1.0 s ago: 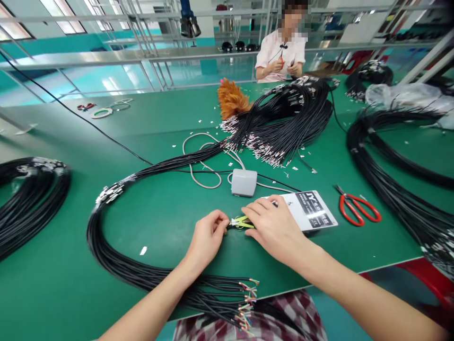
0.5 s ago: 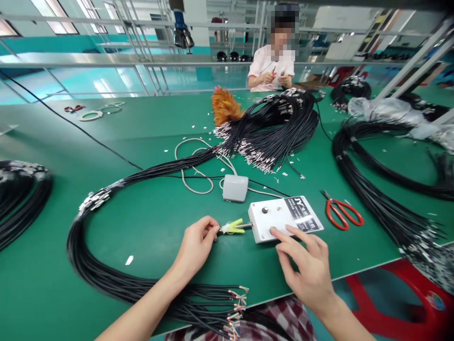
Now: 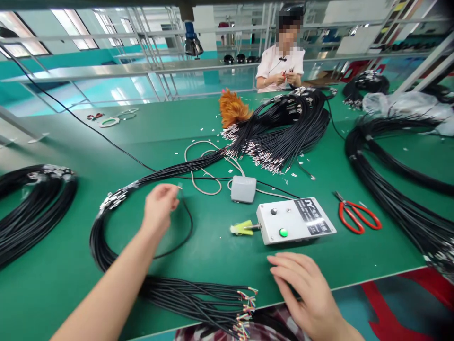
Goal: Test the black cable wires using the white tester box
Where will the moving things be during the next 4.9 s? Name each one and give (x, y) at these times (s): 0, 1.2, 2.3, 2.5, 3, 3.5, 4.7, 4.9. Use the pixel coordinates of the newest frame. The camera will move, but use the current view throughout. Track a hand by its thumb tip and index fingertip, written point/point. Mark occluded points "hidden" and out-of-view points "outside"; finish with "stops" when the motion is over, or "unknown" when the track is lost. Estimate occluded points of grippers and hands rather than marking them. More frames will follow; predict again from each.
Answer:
black cable with stripped wire ends: (190, 230) (176, 223) stops
left hand: (181, 186)/(176, 190) (244, 266)/(239, 275) (241, 262)/(231, 269) (237, 261)/(229, 268) (243, 257)/(240, 260) (231, 250)/(227, 261) (238, 258)/(227, 270) (236, 257)/(226, 271)
right hand: (283, 276)/(272, 273) (241, 257)/(240, 261) (234, 261)/(238, 266) (232, 260)/(235, 267) (232, 262)/(235, 270) (238, 261)/(235, 264) (241, 257)/(240, 256) (238, 256)/(237, 256)

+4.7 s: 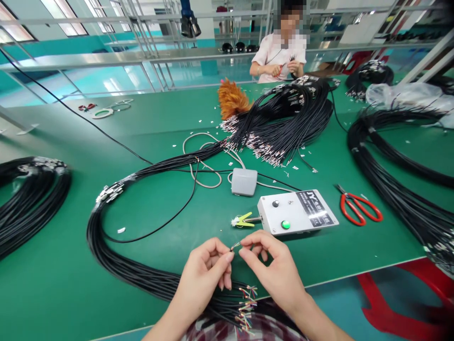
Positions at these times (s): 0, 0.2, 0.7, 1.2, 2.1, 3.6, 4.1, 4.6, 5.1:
black cable with stripped wire ends: (231, 249) (231, 248) (231, 250) (225, 249) (234, 255) (236, 244) (225, 230) (229, 224) (229, 224)
left hand: (240, 250)/(228, 262) (238, 249)/(227, 262) (236, 249)/(227, 263) (227, 249)/(225, 264) (239, 254)/(231, 268) (232, 244)/(235, 255) (220, 227)/(223, 238) (224, 222)/(228, 232) (226, 221)/(229, 231)
right hand: (242, 249)/(241, 248) (239, 248)/(238, 248) (238, 251)/(239, 259) (226, 251)/(229, 261) (244, 250)/(238, 251) (245, 249)/(239, 239) (245, 224)/(244, 218) (247, 218)/(249, 223) (247, 224)/(248, 216)

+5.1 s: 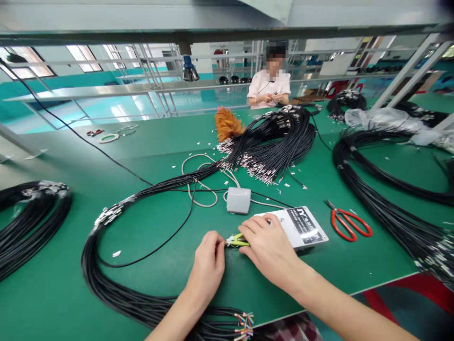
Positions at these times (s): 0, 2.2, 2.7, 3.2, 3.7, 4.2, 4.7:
black cable with stripped wire ends: (226, 243) (173, 236) stops
black cable with stripped wire ends: hidden hidden hidden (216, 271) (226, 267) stops

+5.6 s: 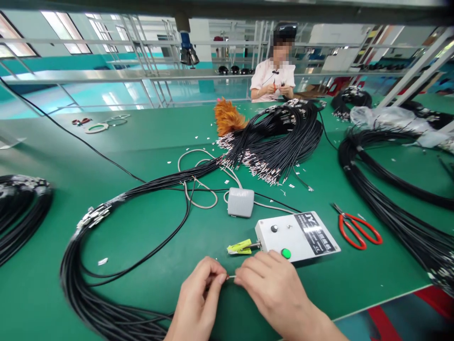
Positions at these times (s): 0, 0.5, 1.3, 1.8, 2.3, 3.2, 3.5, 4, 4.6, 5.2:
black cable with stripped wire ends: (228, 278) (226, 257) (231, 252) (231, 253) (233, 254) (220, 309) (213, 309) (162, 237) (177, 238) (177, 238)
black cable with stripped wire ends: hidden hidden hidden hidden hidden hidden hidden (223, 319) (228, 289) (237, 289)
left hand: (222, 270)/(223, 284) (223, 250)/(220, 261) (225, 246)/(223, 255) (226, 245)/(223, 256) (227, 246)/(223, 256) (228, 289)/(221, 278) (213, 298)/(214, 304) (172, 219)/(164, 224) (223, 291)/(226, 307) (238, 291)/(244, 307)
right hand: (238, 270)/(240, 279) (246, 247)/(243, 246) (245, 250)/(245, 251) (246, 247)/(245, 251) (294, 262)/(288, 258) (237, 291)/(231, 275) (226, 280)/(224, 288) (239, 328)/(233, 322) (251, 312)/(249, 270) (253, 290)/(246, 297)

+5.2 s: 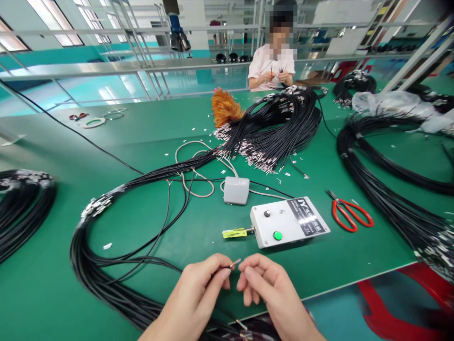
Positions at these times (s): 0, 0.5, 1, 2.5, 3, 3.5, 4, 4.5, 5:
black cable with stripped wire ends: (230, 267) (229, 267) (230, 265) (225, 266) (224, 272) (220, 281) (221, 273) (230, 268) (227, 266)
left hand: (231, 268)/(236, 283) (231, 269)/(234, 281) (232, 267)/(234, 281) (227, 268)/(231, 262) (224, 263)/(223, 271) (226, 267)/(223, 275) (228, 268)/(229, 269) (232, 262)/(229, 268) (225, 260)/(227, 272)
right hand: (244, 267)/(239, 274) (239, 262)/(237, 272) (238, 257)/(236, 260) (225, 265)/(228, 271) (229, 269)/(228, 277) (225, 282)/(227, 288) (221, 275)/(222, 285) (228, 268)/(234, 278) (229, 268)/(230, 268)

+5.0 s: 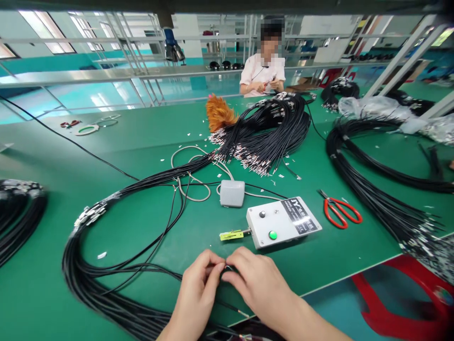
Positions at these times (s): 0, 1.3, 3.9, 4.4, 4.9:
black cable with stripped wire ends: (225, 268) (218, 238) (192, 180) (179, 179) (164, 216)
black cable with stripped wire ends: (228, 306) (228, 306) hidden hidden (233, 281)
left hand: (222, 262)/(224, 274) (218, 235)/(218, 243) (195, 173)/(193, 177) (187, 172)/(185, 170) (230, 283)/(236, 284)
right hand: (227, 270)/(228, 269) (236, 237)/(236, 235) unknown

